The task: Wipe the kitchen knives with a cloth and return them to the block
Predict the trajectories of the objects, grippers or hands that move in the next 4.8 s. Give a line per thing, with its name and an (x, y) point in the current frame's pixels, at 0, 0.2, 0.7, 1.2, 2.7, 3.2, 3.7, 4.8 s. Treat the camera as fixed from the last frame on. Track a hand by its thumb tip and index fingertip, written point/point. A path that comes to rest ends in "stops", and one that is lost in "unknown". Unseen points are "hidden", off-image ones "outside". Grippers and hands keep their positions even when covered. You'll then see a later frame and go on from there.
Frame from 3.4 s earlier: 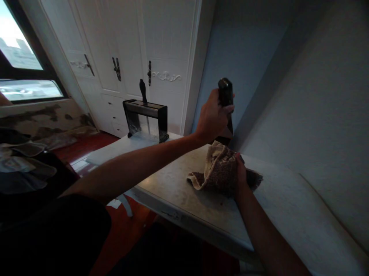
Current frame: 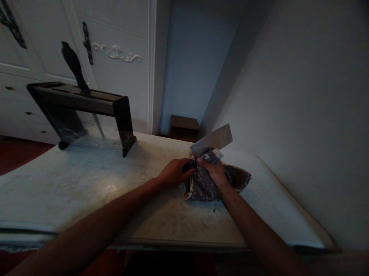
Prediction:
steel cleaver with black handle: (208, 143) (208, 144) (208, 144) (209, 144) (203, 152) (200, 149) (199, 146) (194, 166)
brown patterned cloth: (211, 179) (211, 180) (211, 181) (211, 179) (230, 173) (222, 176) (211, 179) (215, 171)
left hand: (194, 171)/(193, 167) (194, 170)/(193, 165) (194, 170)/(190, 167) (195, 171)/(193, 168) (186, 170)/(181, 171) (186, 166)/(181, 168) (187, 166)/(182, 168) (188, 173)/(183, 173)
right hand: (198, 159)/(201, 156) (200, 157)/(203, 156) (198, 158)/(201, 157) (201, 156)/(204, 155) (239, 154)/(235, 158) unknown

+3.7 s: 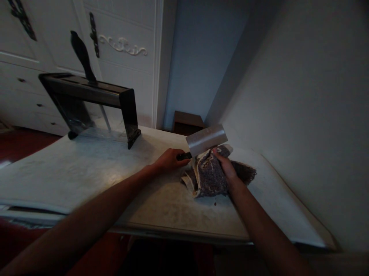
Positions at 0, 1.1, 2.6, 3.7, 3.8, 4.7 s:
steel cleaver with black handle: (202, 141) (197, 161) (204, 153) (194, 139) (196, 140) (214, 139)
brown patterned cloth: (213, 174) (218, 166) hidden (226, 166) (224, 168) (224, 169)
right hand: (213, 150)/(208, 154) (215, 150)/(219, 148) unknown

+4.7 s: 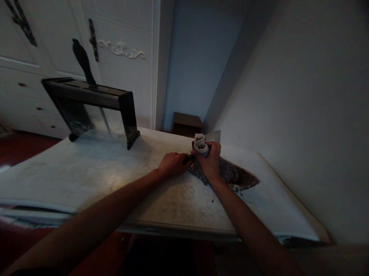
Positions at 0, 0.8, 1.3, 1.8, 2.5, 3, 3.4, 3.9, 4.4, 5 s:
steel cleaver with black handle: (211, 139) (206, 140) (209, 143) (203, 154) (208, 140) (209, 142) (209, 140) (211, 135) (202, 139) (212, 142)
brown patterned cloth: (220, 167) (217, 167) (217, 167) (219, 166) (217, 165) (212, 171) (211, 170) (208, 170) (212, 170) (217, 171)
left hand: (190, 162)/(184, 161) (190, 162)/(184, 162) (192, 166)/(186, 164) (194, 169)/(188, 166) (195, 160)/(189, 165) (196, 160)/(189, 166) (192, 158)/(189, 164) (195, 158)/(185, 165) (189, 154)/(182, 161) (187, 158)/(180, 163)
right hand: (194, 150)/(205, 144) (199, 155)/(201, 148) (195, 155)/(203, 152) (214, 144)/(221, 144) (226, 143)/(218, 145) (218, 145)/(210, 148) (216, 144)/(206, 148) (214, 145)/(203, 151) unknown

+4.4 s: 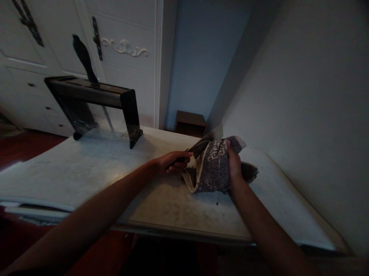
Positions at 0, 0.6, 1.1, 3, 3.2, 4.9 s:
steel cleaver with black handle: (206, 139) (217, 142) (205, 151) (205, 137) (205, 134) (210, 128)
brown patterned cloth: (217, 171) (223, 172) (238, 171) (211, 177) (210, 180) (211, 180)
left hand: (193, 154)/(185, 161) (191, 158)/(183, 163) (188, 158)/(181, 162) (189, 160)/(173, 163) (191, 158)/(180, 162) (199, 156)/(194, 159)

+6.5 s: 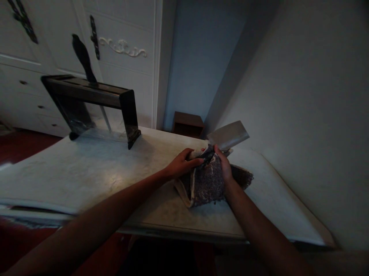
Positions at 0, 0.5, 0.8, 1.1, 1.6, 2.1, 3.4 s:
steel cleaver with black handle: (224, 138) (224, 136) (225, 140) (225, 138) (234, 134) (233, 129) (222, 146)
left hand: (203, 160)/(199, 154) (200, 161)/(200, 158) (202, 169)/(206, 158) (199, 167)/(203, 160) (201, 167)/(201, 159) (198, 167)/(197, 164) (189, 143)/(190, 143)

